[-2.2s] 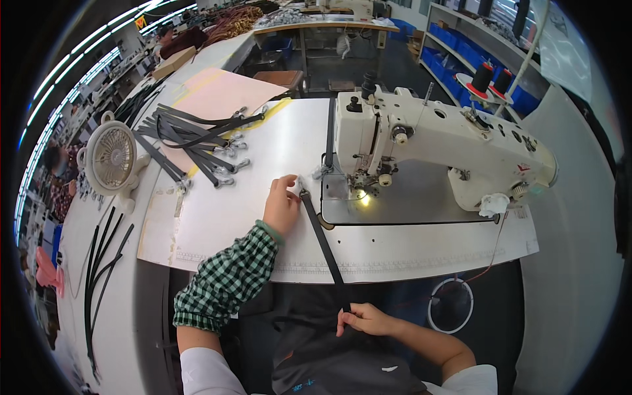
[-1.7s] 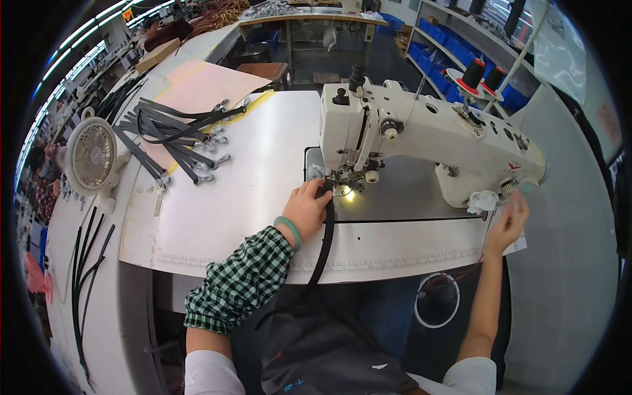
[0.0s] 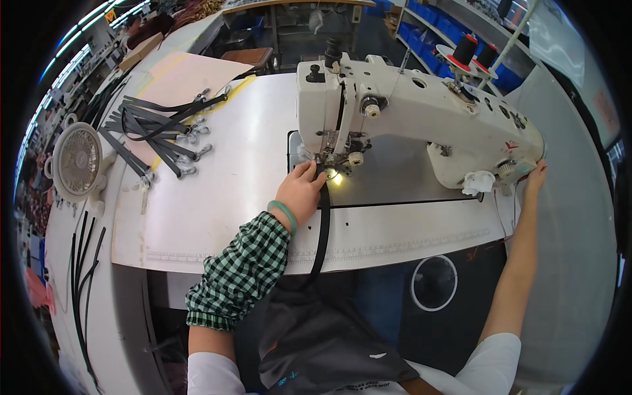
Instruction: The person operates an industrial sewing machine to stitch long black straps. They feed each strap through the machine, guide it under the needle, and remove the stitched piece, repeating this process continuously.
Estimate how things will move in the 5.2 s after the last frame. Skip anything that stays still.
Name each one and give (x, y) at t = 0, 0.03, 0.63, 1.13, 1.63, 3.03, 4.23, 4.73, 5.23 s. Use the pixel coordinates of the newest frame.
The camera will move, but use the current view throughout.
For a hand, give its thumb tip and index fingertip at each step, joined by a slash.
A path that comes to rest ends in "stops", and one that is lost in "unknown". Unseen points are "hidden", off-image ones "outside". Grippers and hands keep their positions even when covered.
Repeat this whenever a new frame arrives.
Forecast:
black strap with metal clasp: (323, 242) (321, 242) (323, 243) (319, 243) (319, 244) (318, 244) (324, 243) (328, 254) (330, 242)
left hand: (313, 191)/(322, 174) (312, 191)/(321, 175) (312, 189)/(323, 173) (308, 192)/(321, 178) (308, 192)/(318, 178) (307, 188)/(316, 174) (312, 198)/(319, 188) (312, 201)/(320, 191) (299, 185)/(313, 181)
right hand: (543, 159)/(538, 160) (542, 157)/(537, 159) (541, 168)/(536, 165) (542, 137)/(541, 142) (541, 145)/(536, 154) (538, 139)/(534, 148) (537, 167)/(532, 163) (331, 247)/(327, 235) (331, 248)/(328, 236)

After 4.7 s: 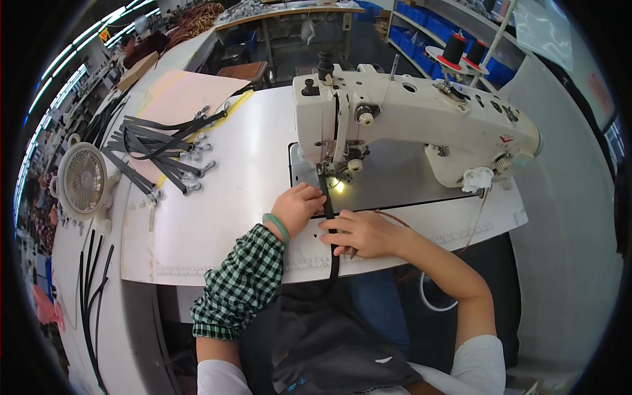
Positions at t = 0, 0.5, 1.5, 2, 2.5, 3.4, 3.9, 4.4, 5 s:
black strap with metal clasp: (335, 259) (336, 247) (333, 242) (333, 242) (340, 257) (342, 249) (341, 257) (340, 263) (337, 257)
black strap with metal clasp: hidden hidden (283, 135) (286, 140) (289, 141) (85, 323) hidden hidden hidden
thread snips on red cord: (352, 253) (351, 252) (339, 185) (311, 178) (349, 247) (352, 243) (346, 245) (342, 252) (342, 250)
left hand: (316, 208)/(323, 199) (302, 194)/(316, 189) (281, 193)/(279, 171) (290, 209)/(287, 183) (292, 209)/(287, 182) (88, 353)/(95, 345) (243, 230)/(249, 219) (320, 207)/(322, 193) (320, 212)/(323, 190)
right hand: (338, 252)/(333, 241) (337, 253)/(333, 241) (339, 205)/(344, 192) (322, 190)/(321, 181) (334, 239)/(333, 233) (335, 237)/(332, 228) (335, 238)/(333, 231) (332, 247)/(332, 238) (332, 246)/(332, 237)

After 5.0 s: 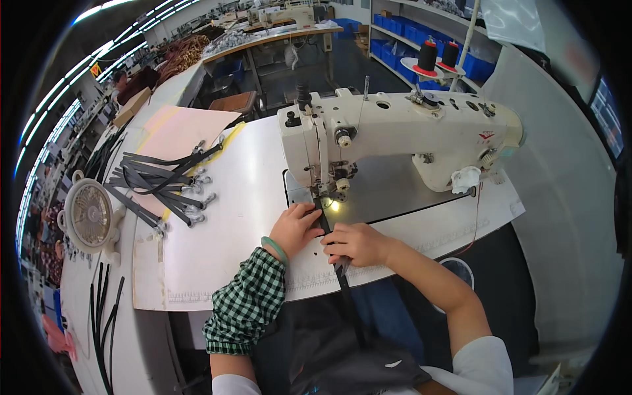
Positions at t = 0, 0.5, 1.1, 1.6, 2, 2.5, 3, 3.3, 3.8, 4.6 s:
black strap with metal clasp: (339, 272) (330, 235) (324, 219) (321, 213) (319, 209) (322, 210) (318, 202) (316, 197) (301, 176) (277, 145)
thread snips on red cord: (343, 265) (343, 265) (346, 263) (347, 263) (347, 262) (346, 262) (371, 250) (379, 246) (489, 135) hidden
left hand: (319, 231)/(319, 211) (322, 232)/(321, 212) (323, 233)/(323, 211) (324, 232)/(324, 211) (322, 233)/(323, 211) (320, 229)/(321, 214) (315, 217)/(317, 211) (311, 209)/(312, 202) (308, 189)/(312, 183) (303, 192)/(302, 189)
right hand: (332, 262)/(332, 254) (334, 260)/(336, 253) (335, 258)/(333, 248) (335, 257)/(334, 249) (335, 257)/(334, 248) (335, 257)/(338, 249) (357, 244)/(357, 236) (365, 239)/(365, 230) (506, 135)/(495, 128) (522, 133)/(517, 137)

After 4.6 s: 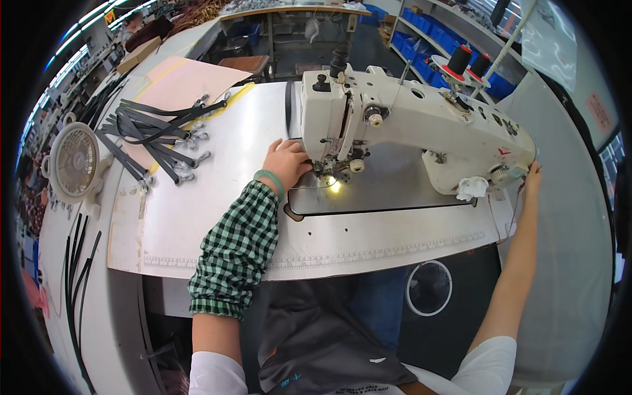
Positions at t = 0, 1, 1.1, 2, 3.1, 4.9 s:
black strap with metal clasp: (289, 111) (265, 132) (264, 132) (263, 131) hidden (279, 143)
left hand: (307, 165)/(306, 162) (314, 178)/(312, 176) stops
right hand: (534, 160)/(528, 162) (538, 162)/(533, 164) (538, 162)/(533, 164) (528, 171)/(523, 166) (538, 163)/(535, 164) (484, 187)/(482, 183)

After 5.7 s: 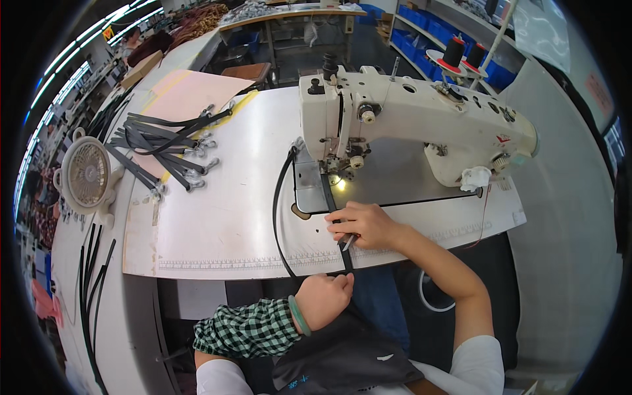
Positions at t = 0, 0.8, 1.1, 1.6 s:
black strap with metal clasp: (291, 275) (349, 271) (343, 262) (343, 248)
thread snips on red cord: (348, 241) (353, 256) (353, 252) (354, 249)
left hand: (347, 296)/(349, 279) (345, 313)/(330, 307) (318, 236)/(329, 219) (325, 213)/(328, 193)
right hand: (342, 236)/(336, 231) (345, 249)/(343, 245) (344, 246)/(340, 240) (344, 244)/(338, 237)

